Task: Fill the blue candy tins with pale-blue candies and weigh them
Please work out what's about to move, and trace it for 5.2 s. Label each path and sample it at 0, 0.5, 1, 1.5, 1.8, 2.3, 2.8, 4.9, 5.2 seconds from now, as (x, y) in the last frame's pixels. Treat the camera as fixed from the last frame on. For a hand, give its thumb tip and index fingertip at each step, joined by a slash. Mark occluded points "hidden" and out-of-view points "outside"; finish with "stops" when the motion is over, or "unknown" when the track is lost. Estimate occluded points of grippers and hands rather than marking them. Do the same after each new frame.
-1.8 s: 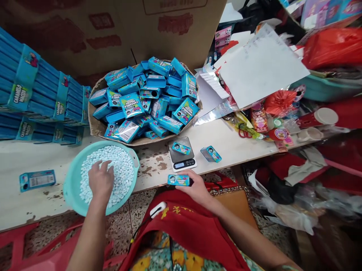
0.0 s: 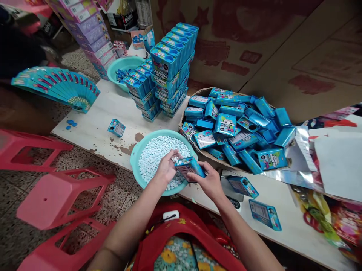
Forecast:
blue candy tin: (188, 167) (189, 162) (135, 125) (137, 131) stops
blue candy tin: (242, 185) (242, 185) (242, 185) (242, 185) (241, 181) (189, 164) (187, 161) (117, 139) (117, 139)
blue candy tin: (226, 125) (226, 125) (226, 125) (226, 125) (226, 125) (226, 125) (226, 125) (254, 116) (203, 161)
left hand: (178, 152)/(179, 151) (175, 149)/(174, 142) (145, 125)/(136, 122) (181, 132)/(179, 137) (207, 160)/(202, 160) (177, 149)/(181, 153) (168, 147)/(168, 144) unknown
right hand: (189, 173)/(193, 165) (190, 166)/(194, 158) (192, 181)/(191, 177) (251, 199)/(264, 201) (245, 182)/(250, 179) (184, 170)/(188, 162) (182, 164)/(186, 156) (253, 126)/(259, 109) (201, 166)/(206, 158)

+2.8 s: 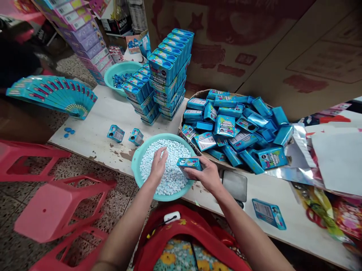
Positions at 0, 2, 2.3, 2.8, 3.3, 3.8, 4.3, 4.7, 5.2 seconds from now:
blue candy tin: (189, 164) (117, 145) stops
blue candy tin: (226, 126) (254, 118) (206, 165) (179, 164) (178, 160) (179, 160) (185, 160) (191, 161) (182, 162)
right hand: (185, 169)/(189, 161) (253, 129)/(258, 112) (205, 171)/(208, 161) (175, 169)/(178, 158) (176, 165)/(178, 157) (176, 163)/(179, 155) (182, 163)/(186, 155) (190, 166)/(193, 157) (183, 166)/(184, 159)

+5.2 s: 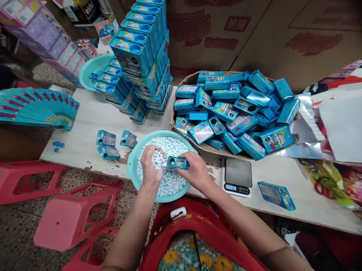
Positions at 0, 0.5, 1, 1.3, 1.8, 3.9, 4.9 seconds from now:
blue candy tin: (177, 163) (173, 164) (173, 161) (172, 163) (175, 161) (234, 168) (234, 168)
handful of pale-blue candies: (158, 159) (156, 159) (158, 156) (157, 159) (166, 158) hidden hidden
left hand: (155, 146)/(158, 150) (151, 142)/(153, 148) (153, 139)/(155, 146) (154, 140)/(155, 144) (163, 139)/(162, 146) (225, 177)/(224, 168) unknown
right hand: (178, 167)/(178, 159) (169, 170)/(171, 160) (169, 166)/(171, 156) (169, 167)/(171, 157) (174, 167)/(176, 157) (258, 183)/(248, 183) (270, 199)/(263, 193)

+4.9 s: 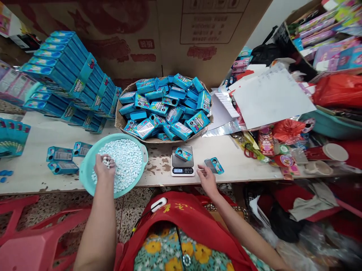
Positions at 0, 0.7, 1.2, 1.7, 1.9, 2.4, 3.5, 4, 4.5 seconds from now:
right hand: (198, 169)/(198, 166) (190, 159)/(193, 150) (193, 161)/(196, 153) (204, 172)/(204, 168) (203, 173)/(202, 169) (186, 183)/(184, 184) (170, 191)/(167, 193) (168, 200)/(164, 203) (172, 191)/(172, 193)

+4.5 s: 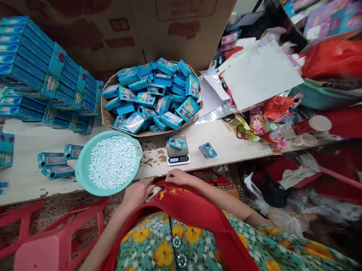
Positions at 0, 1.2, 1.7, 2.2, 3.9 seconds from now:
blue candy tin: (176, 144) (176, 143) (125, 156) (123, 153) (174, 150)
left hand: (151, 184)/(152, 177) (116, 160)/(121, 158) (96, 146)/(108, 145) (105, 151)/(104, 148) (108, 166)/(108, 162)
right hand: (168, 180)/(168, 182) (171, 148)/(177, 142) (117, 163)/(119, 154) (116, 160)/(119, 152) (174, 172)/(186, 164)

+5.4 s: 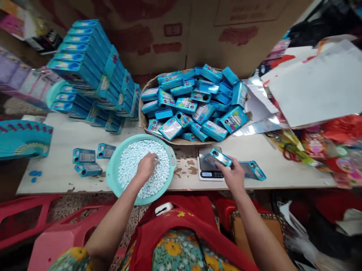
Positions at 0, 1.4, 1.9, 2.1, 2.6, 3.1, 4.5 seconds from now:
blue candy tin: (253, 170) hidden hidden hidden (247, 173) (251, 167) (214, 158)
blue candy tin: (219, 158) (71, 195) (77, 179) (77, 174) stops
left hand: (157, 161)/(158, 158) (71, 202)/(62, 196) (78, 186)/(68, 186) (77, 205)/(66, 203) (144, 183)/(135, 168) (155, 160)/(155, 156) (144, 153)/(143, 154)

